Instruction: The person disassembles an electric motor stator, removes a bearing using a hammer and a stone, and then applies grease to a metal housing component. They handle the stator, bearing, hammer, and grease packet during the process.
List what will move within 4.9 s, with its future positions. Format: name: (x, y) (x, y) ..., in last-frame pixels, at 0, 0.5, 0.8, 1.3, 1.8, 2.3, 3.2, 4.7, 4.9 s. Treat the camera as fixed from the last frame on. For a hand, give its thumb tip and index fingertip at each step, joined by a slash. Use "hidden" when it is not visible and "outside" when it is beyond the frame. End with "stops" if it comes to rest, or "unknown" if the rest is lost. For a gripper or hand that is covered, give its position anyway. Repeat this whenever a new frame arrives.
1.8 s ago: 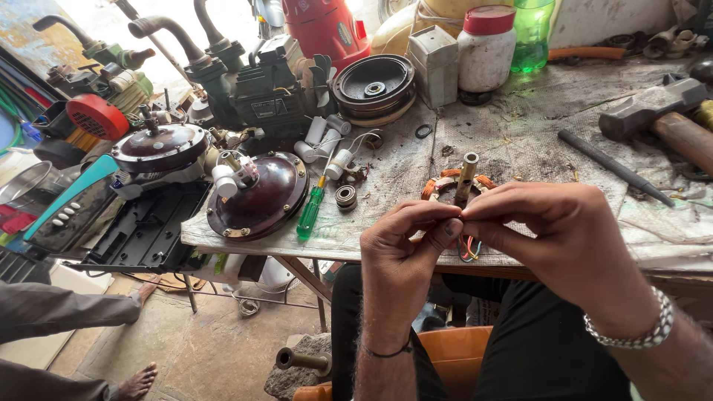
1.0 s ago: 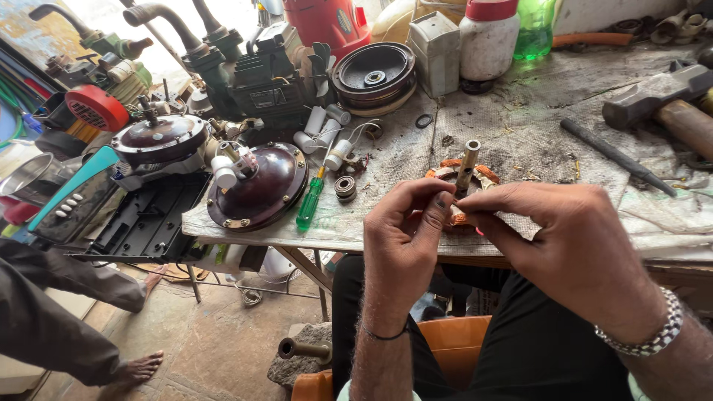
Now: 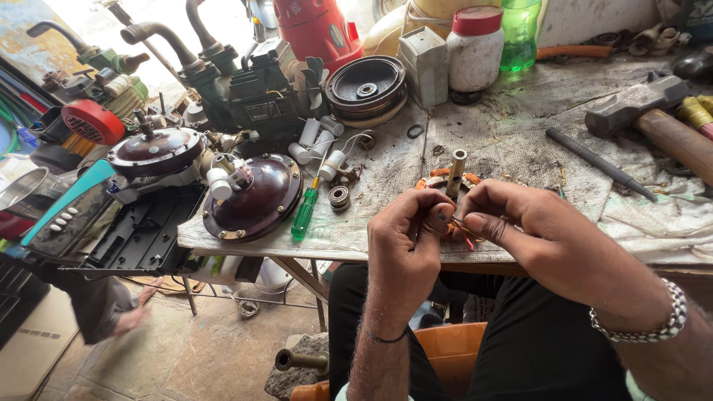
left hand: (450, 205)/(452, 203) (441, 206)/(444, 199) (441, 214)/(450, 195) (451, 210)/(456, 189) (461, 239)/(448, 164) (464, 241)/(446, 170) (445, 196)/(443, 188) (480, 208)/(480, 191) (475, 208)/(474, 189)
right hand: (466, 225)/(460, 224) (460, 236)/(458, 218) (461, 232)/(466, 212) (463, 218)/(476, 207) (471, 220)/(481, 207) (473, 220)/(478, 211) (483, 256)/(473, 246) (492, 230)/(505, 221) (489, 232)/(497, 214)

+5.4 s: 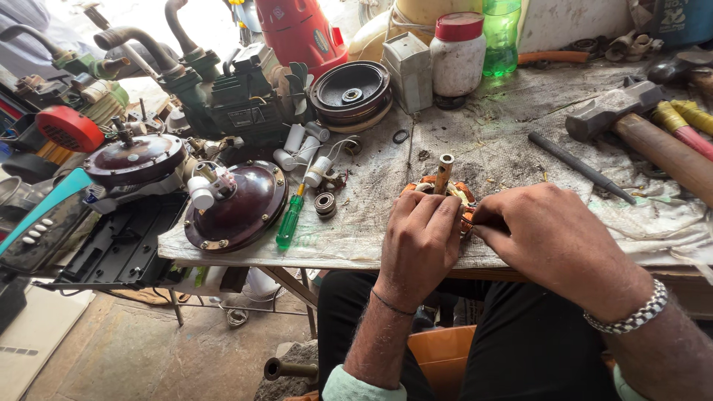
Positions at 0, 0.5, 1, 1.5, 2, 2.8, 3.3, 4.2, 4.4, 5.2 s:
left hand: (457, 216)/(456, 198) (451, 207)/(447, 198) (452, 209)/(448, 201) (454, 233)/(423, 168) (455, 246)/(445, 184) (452, 246)/(443, 186) stops
right hand: (474, 232)/(479, 221) (486, 237)/(465, 210) (467, 232)/(468, 211) (464, 218)/(470, 206) (460, 226)/(473, 214) (453, 220)/(472, 214) (452, 218)/(466, 216) (447, 215)/(456, 210) (445, 212)/(447, 203) (447, 213)/(452, 207)

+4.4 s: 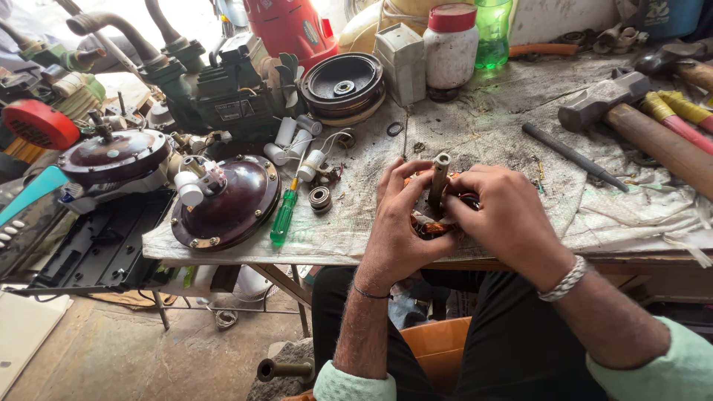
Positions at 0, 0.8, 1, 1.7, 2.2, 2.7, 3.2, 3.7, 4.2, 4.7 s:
right hand: (447, 201)/(449, 192) (449, 202)/(454, 196) (443, 207)/(456, 200) (441, 209)/(453, 205) (443, 211)/(459, 207) (444, 220)/(460, 213) (442, 211)/(457, 208) (444, 211)/(453, 207) (447, 218)/(460, 213) (447, 209)/(458, 207)

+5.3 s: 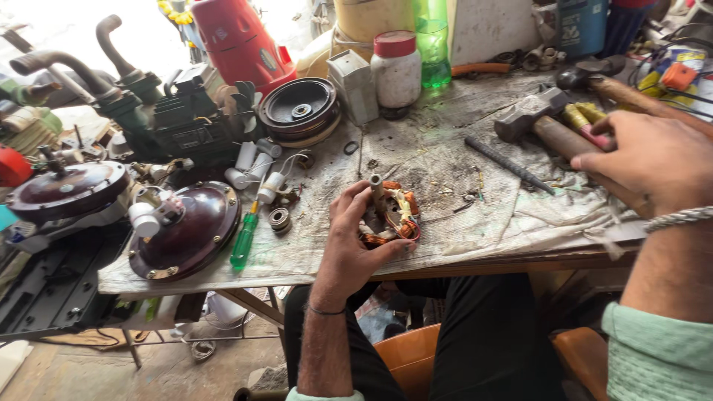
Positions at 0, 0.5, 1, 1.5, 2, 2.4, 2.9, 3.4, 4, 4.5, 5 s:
sledge hammer with thick wooden handle: (568, 143) (534, 154) stops
yellow-orange screwdriver: hidden (593, 148) (577, 151) (447, 200) (421, 205) (415, 206) (406, 203) (416, 205) (405, 208) (477, 161) (501, 170)
left hand: (414, 248)/(382, 191) (416, 248)/(381, 190) (418, 248)/(386, 191) (417, 245)/(386, 188) (416, 244)/(381, 187) (416, 245)/(382, 189) (417, 245)/(383, 188) (416, 242)/(384, 184) (413, 242)/(383, 185) (415, 243)/(384, 186) (398, 235)/(383, 186)
right hand: (568, 166)/(601, 131) (587, 130)/(590, 122) (586, 176)/(606, 148) (444, 212)/(445, 191) (425, 212)/(416, 198) (422, 215)/(410, 201) (415, 214)/(406, 197) (412, 213)/(415, 197) (402, 221)/(416, 211) (461, 173)/(478, 151) (393, 224)/(407, 218)

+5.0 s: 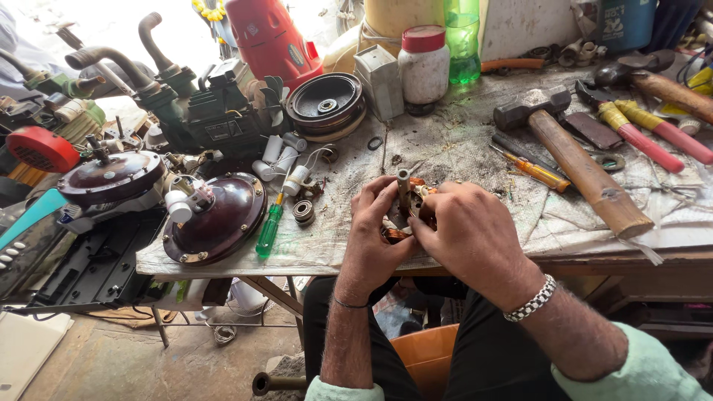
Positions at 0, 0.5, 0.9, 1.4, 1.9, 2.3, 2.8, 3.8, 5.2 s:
right hand: (414, 222)/(429, 216) (413, 214)/(423, 211) (411, 220)/(422, 217) (410, 214)/(420, 211) (413, 222)/(423, 218) (410, 215)/(419, 210) (409, 218)/(421, 216) (406, 219)/(415, 212) (409, 222)/(423, 213)

